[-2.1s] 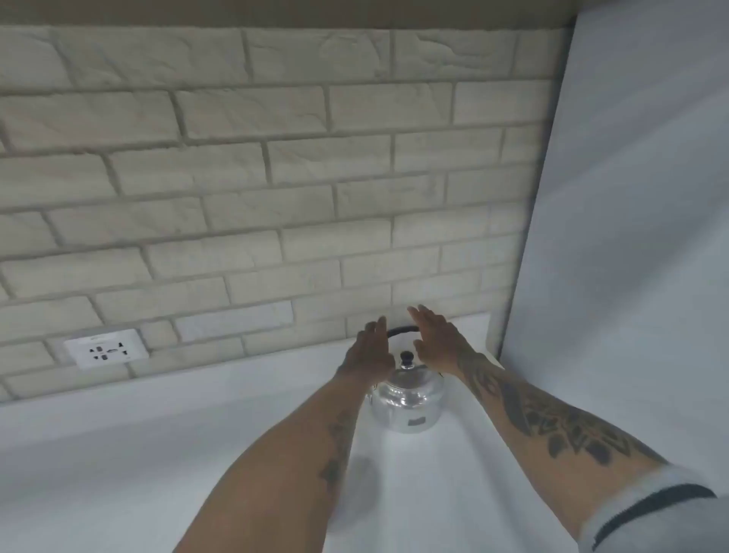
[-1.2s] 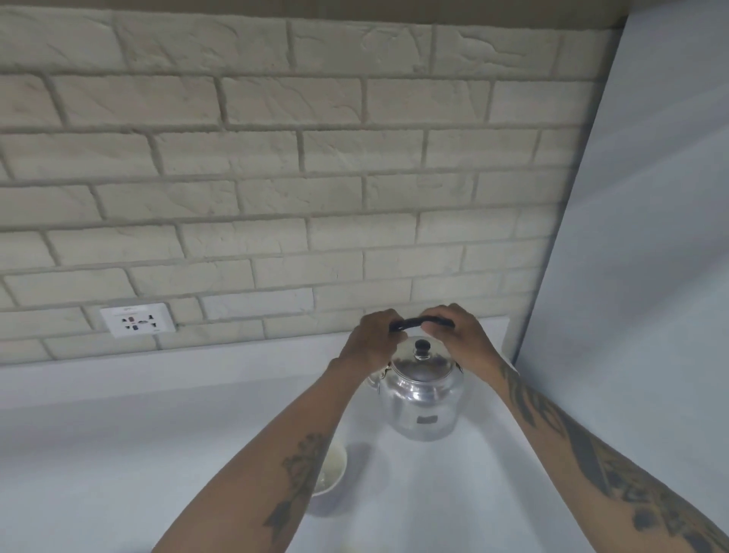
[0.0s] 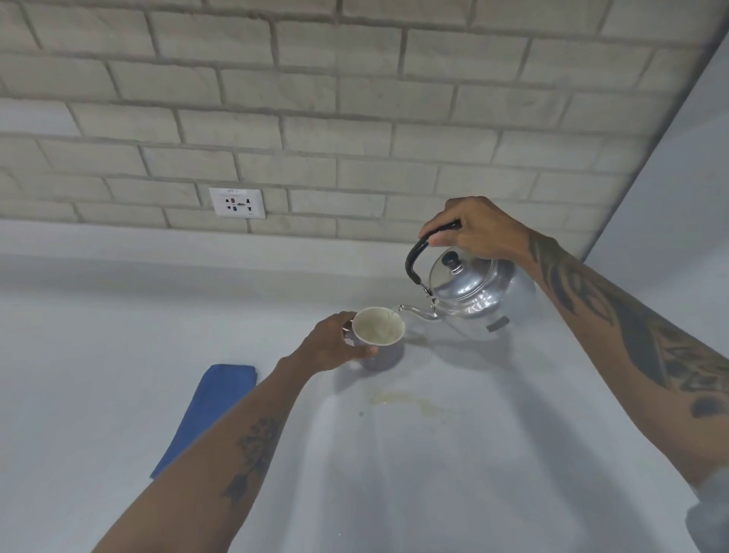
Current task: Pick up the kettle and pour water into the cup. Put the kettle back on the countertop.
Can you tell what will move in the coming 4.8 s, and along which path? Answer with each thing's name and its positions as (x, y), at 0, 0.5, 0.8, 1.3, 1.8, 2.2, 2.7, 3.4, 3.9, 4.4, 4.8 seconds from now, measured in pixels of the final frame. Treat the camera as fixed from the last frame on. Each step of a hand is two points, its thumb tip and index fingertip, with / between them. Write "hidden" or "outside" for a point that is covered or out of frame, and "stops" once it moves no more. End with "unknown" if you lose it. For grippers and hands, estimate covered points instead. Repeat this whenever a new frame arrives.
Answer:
silver kettle with black handle: (474, 287) (478, 281) (479, 280) (479, 277) (477, 273) (477, 271) (478, 267) (470, 306) (473, 299) (495, 302) (483, 300)
left hand: (377, 353)/(366, 321) (376, 350)/(366, 323) (375, 351)/(365, 324) (374, 350)/(365, 323) (375, 350)/(365, 323) (375, 350)/(365, 322) (375, 350)/(364, 321) (373, 350)/(361, 315) (462, 240)/(459, 212) (493, 241)/(492, 237) (486, 250)/(488, 246)
right hand: (430, 239)/(419, 237) (425, 239)/(415, 238) (424, 239)/(414, 238) (421, 238)/(413, 238) (418, 237)/(409, 237) (416, 236)/(408, 239) (415, 233)/(407, 236) (458, 237)/(449, 230) (482, 224)/(475, 220) (510, 238)/(503, 232) (500, 248)/(494, 242)

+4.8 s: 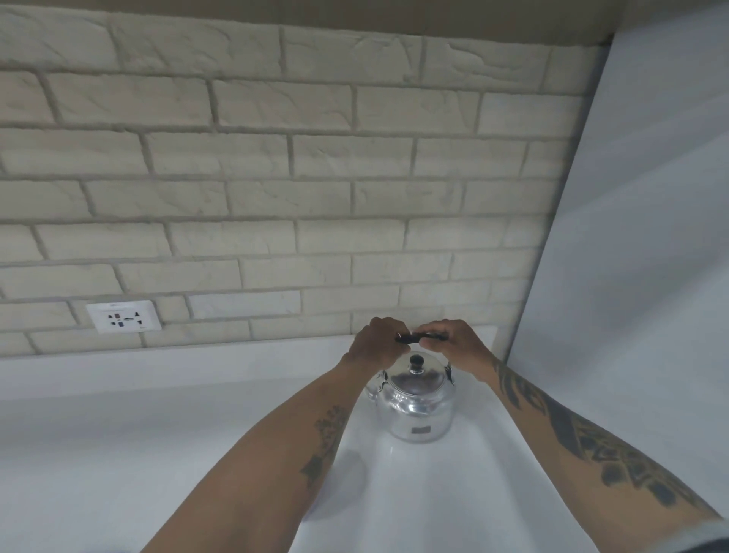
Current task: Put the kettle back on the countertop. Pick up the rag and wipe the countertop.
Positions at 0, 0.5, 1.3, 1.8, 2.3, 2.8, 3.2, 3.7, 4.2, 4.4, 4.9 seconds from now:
left hand: (408, 349)/(411, 342) (400, 349)/(404, 345) (226, 431)/(219, 389) outside outside outside outside outside outside outside outside
right hand: (423, 343)/(416, 336) (418, 344)/(407, 339) (254, 395)/(257, 366) outside/(87, 537) outside outside outside/(338, 543) outside outside outside outside

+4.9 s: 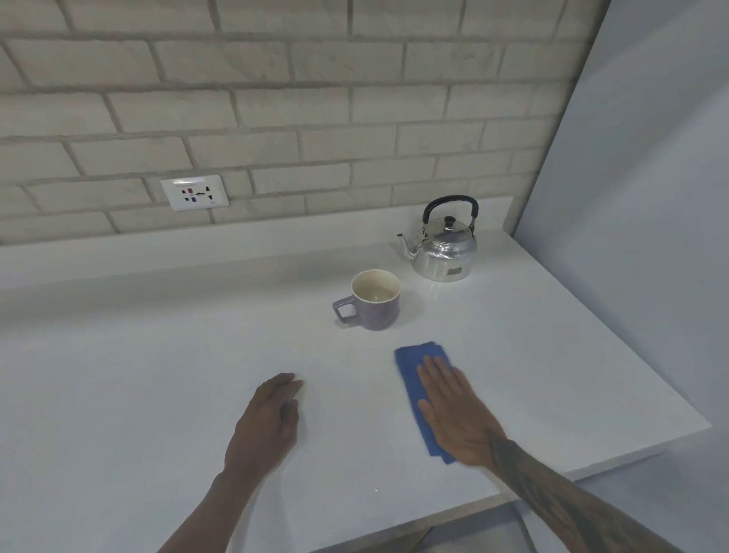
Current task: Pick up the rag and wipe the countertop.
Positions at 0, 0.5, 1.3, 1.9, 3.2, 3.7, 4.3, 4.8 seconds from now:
folded blue rag: (427, 399) (386, 421) (373, 395) (420, 362) (440, 378) (440, 373) (267, 371) (227, 416)
left hand: (289, 404)/(299, 382) (289, 405)/(300, 382) (291, 403)/(299, 381) (289, 405)/(301, 380) (441, 389)/(408, 380) (441, 393)/(408, 388) (275, 408)/(255, 414) (237, 449)/(212, 455)
right hand: (426, 395)/(430, 373) (385, 421)/(385, 391) (365, 397)/(363, 361) (416, 357)/(414, 331) (418, 343)/(412, 330) (418, 335)/(416, 327) (264, 318)/(258, 309) (230, 359)/(222, 358)

